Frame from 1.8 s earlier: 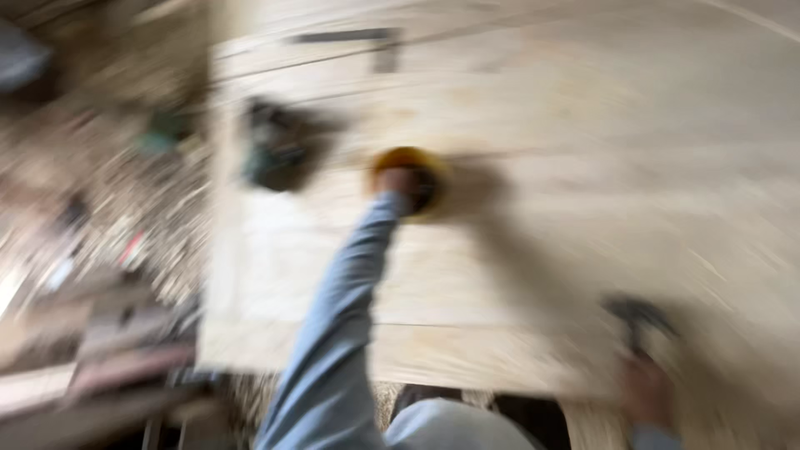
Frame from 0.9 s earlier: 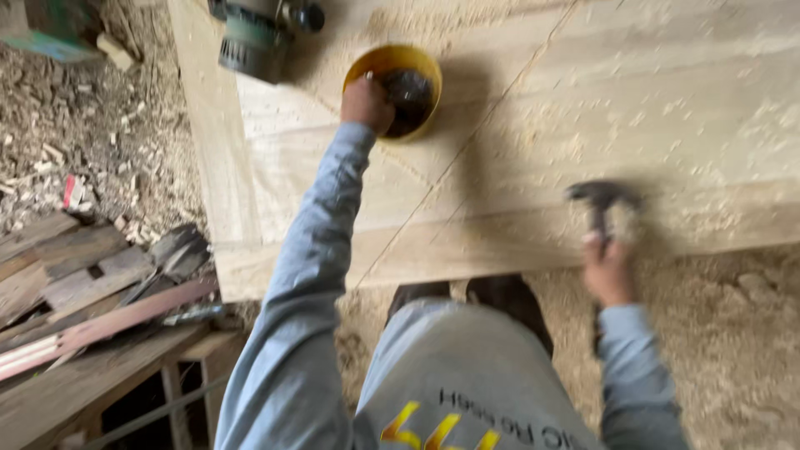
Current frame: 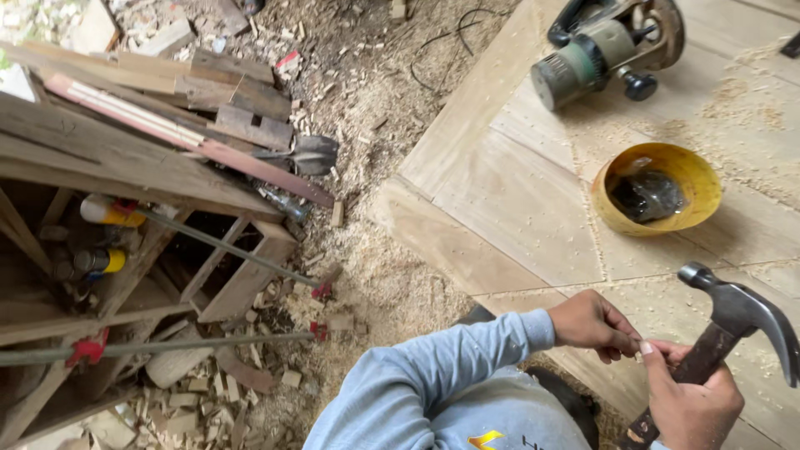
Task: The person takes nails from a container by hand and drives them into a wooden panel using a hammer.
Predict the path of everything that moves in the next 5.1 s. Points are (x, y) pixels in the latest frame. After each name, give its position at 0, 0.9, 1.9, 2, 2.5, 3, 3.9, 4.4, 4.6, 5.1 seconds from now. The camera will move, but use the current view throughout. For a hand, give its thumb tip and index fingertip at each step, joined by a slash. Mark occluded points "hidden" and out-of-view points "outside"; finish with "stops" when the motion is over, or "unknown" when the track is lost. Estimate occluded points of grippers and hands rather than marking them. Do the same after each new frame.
claw hammer with dark handle: (715, 342) (685, 388) outside outside outside outside outside (657, 431) (653, 402) (644, 387)
small metal nails: (639, 346) hidden outside hidden hidden hidden hidden hidden hidden hidden
left hand: (634, 347)/(637, 347) (590, 396)/(590, 383) outside outside (522, 380)/(525, 382) (563, 324)/(555, 330) (612, 331)/(616, 326) (606, 332)/(614, 326) (606, 332)/(614, 326) (598, 326)/(611, 317)
right hand: (651, 350)/(658, 358) (620, 401)/(625, 406) outside outside outside outside outside (637, 437)/(632, 440) (635, 411)/(637, 411) (622, 391)/(624, 393)

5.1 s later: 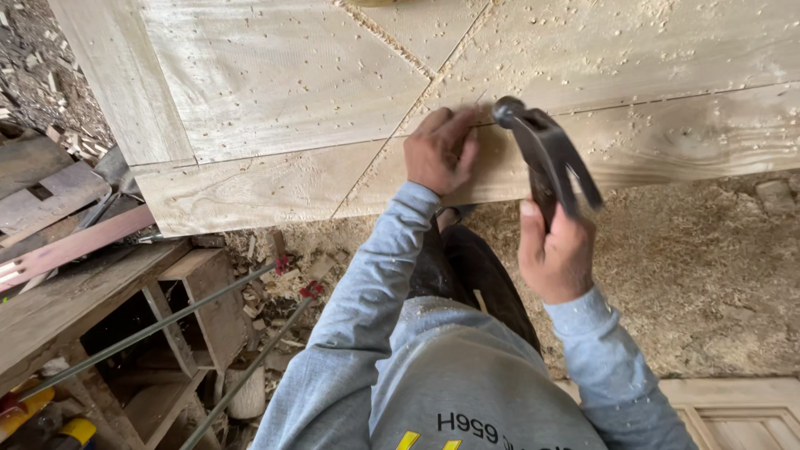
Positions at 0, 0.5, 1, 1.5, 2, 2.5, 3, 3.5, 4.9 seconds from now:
claw hammer with dark handle: (545, 175) (559, 198) (504, 146) (520, 242) (480, 249) (485, 197) (481, 190) (401, 196) (300, 169)
small metal nails: hidden hidden hidden hidden (453, 273) (288, 177) (272, 155) (286, 149) hidden
left hand: (466, 132)/(473, 107) (413, 120)/(427, 81) (343, 175)/(355, 162) (441, 232)/(450, 231) (441, 262)/(447, 259) (282, 180)/(291, 179) (267, 157)/(263, 153) (285, 153)/(279, 147) (233, 204)/(238, 186)
right hand: (525, 203)/(530, 199) (526, 214)/(527, 204) (495, 181)/(507, 177) (484, 267)/(495, 261) (459, 276)/(463, 269) (470, 218)/(482, 218) (465, 217)/(480, 222) (397, 227)/(405, 229) (300, 200)/(320, 203)

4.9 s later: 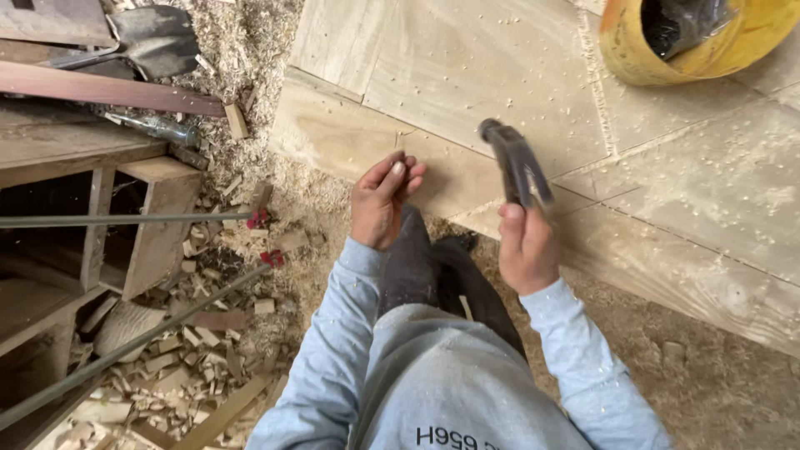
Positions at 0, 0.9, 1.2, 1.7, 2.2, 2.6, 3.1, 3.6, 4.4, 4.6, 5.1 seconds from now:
claw hammer with dark handle: (515, 172) (518, 181) (516, 178) (457, 141) (456, 139) (458, 149) (456, 119) (503, 115) outside outside outside
small metal nails: hidden (420, 120) (426, 120) hidden hidden hidden hidden hidden outside outside hidden
left hand: (397, 163)/(403, 148) (416, 122)/(416, 117) (420, 123)/(418, 118) (421, 132)/(422, 120) (356, 125)/(366, 113) (376, 137)/(371, 138) (348, 96)/(344, 90) (366, 20)/(365, 24) outside outside outside
right hand: (506, 200)/(501, 208) (519, 206)/(514, 217) (513, 206)/(509, 215) (462, 171)/(469, 182) (458, 179)/(464, 195) (458, 181)/(461, 196) (461, 161)/(469, 175) (504, 143)/(501, 162) (484, 4)/(470, 54) outside/(449, 18) outside

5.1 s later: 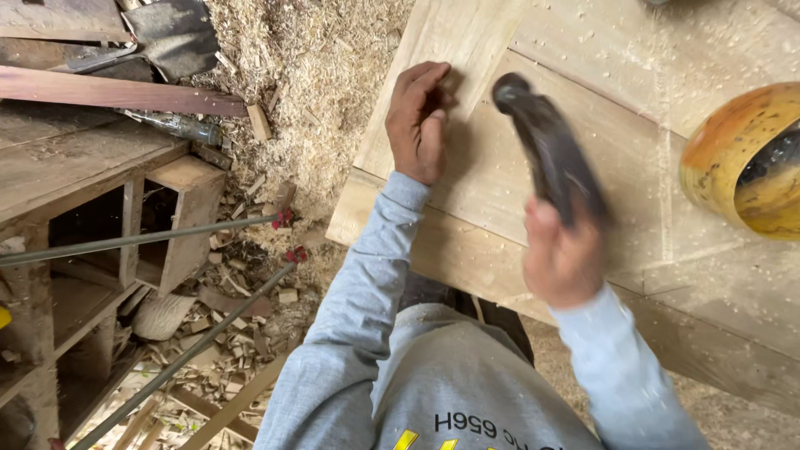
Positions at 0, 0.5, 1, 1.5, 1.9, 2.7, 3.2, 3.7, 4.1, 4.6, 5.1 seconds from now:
claw hammer with dark handle: (550, 156) (515, 120) (540, 137) (629, 273) (673, 320) (681, 347) (572, 288) (499, 257) (494, 264) (504, 281) (470, 221)
small metal nails: hidden hidden hidden hidden hidden (739, 261) (515, 286) (452, 257) (439, 261) (444, 167) (448, 166)
left hand: (435, 106)/(449, 66) (423, 115)/(433, 67) (418, 107)/(429, 61) (785, 206)/(799, 203) (758, 152)/(742, 153) (725, 263)/(713, 267) (510, 267)/(514, 286) (438, 246)/(445, 254) (430, 260)/(440, 258) (442, 167)/(441, 162) (440, 172)/(443, 164)
right hand: (548, 204)/(540, 189) (514, 179)/(517, 185) (531, 177)/(522, 175) (627, 304)/(615, 295) (666, 354)/(645, 348) (648, 357)/(640, 351) (525, 300)/(526, 296) (467, 277)/(471, 277) (447, 274)/(450, 273) (463, 288)/(465, 288) (461, 259)/(452, 254)

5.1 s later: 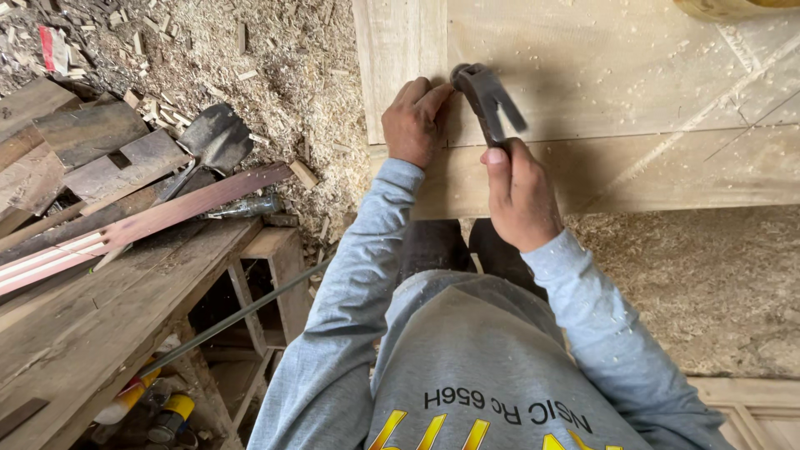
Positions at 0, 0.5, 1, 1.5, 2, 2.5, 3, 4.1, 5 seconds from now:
claw hammer with dark handle: (489, 112) (486, 104) (495, 119) outside outside outside outside outside outside
small metal nails: (452, 86) hidden hidden hidden outside outside outside outside hidden
left hand: (448, 97)/(447, 87) (396, 91)/(412, 52) (366, 88)/(374, 55) (368, 112)/(376, 115) outside outside outside outside outside
right hand: (496, 152)/(490, 158) (490, 144)/(483, 154) (484, 157)/(481, 159) (484, 3)/outside outside outside outside outside outside

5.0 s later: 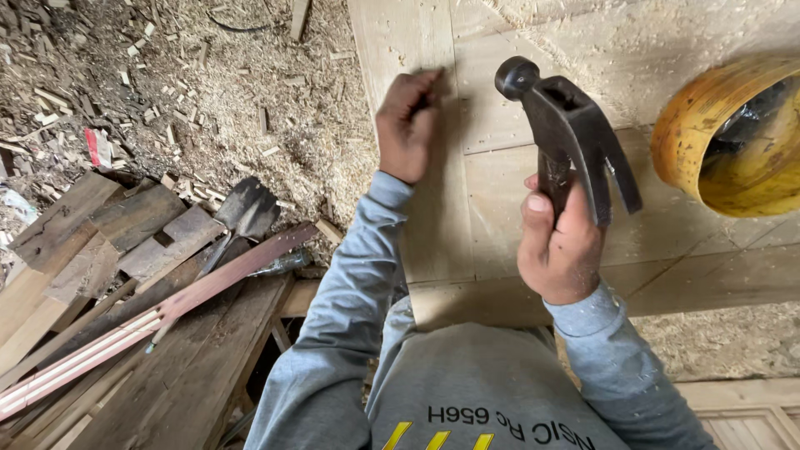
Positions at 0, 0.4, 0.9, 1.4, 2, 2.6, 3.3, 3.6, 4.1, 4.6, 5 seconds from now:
claw hammer with dark handle: (562, 150) (563, 162) (496, 140) (538, 121) outside outside outside (533, 66) (605, 247) (731, 283) outside
green and silver electric router: hidden hidden hidden outside outside outside outside outside outside outside (559, 274)
left hand: (425, 109)/(438, 79) (407, 115)/(410, 106) (391, 139)/(392, 132) outside outside outside outside outside outside (488, 42)/(481, 12) (478, 266)/(465, 254)
right hand: (530, 193)/(531, 177) (519, 190)/(521, 180) (494, 167)/(505, 156) (528, 156)/(538, 145) (537, 33)/(547, 50) outside outside (524, 111)/(537, 106) (589, 274)/(593, 272) (701, 303)/(695, 302) outside

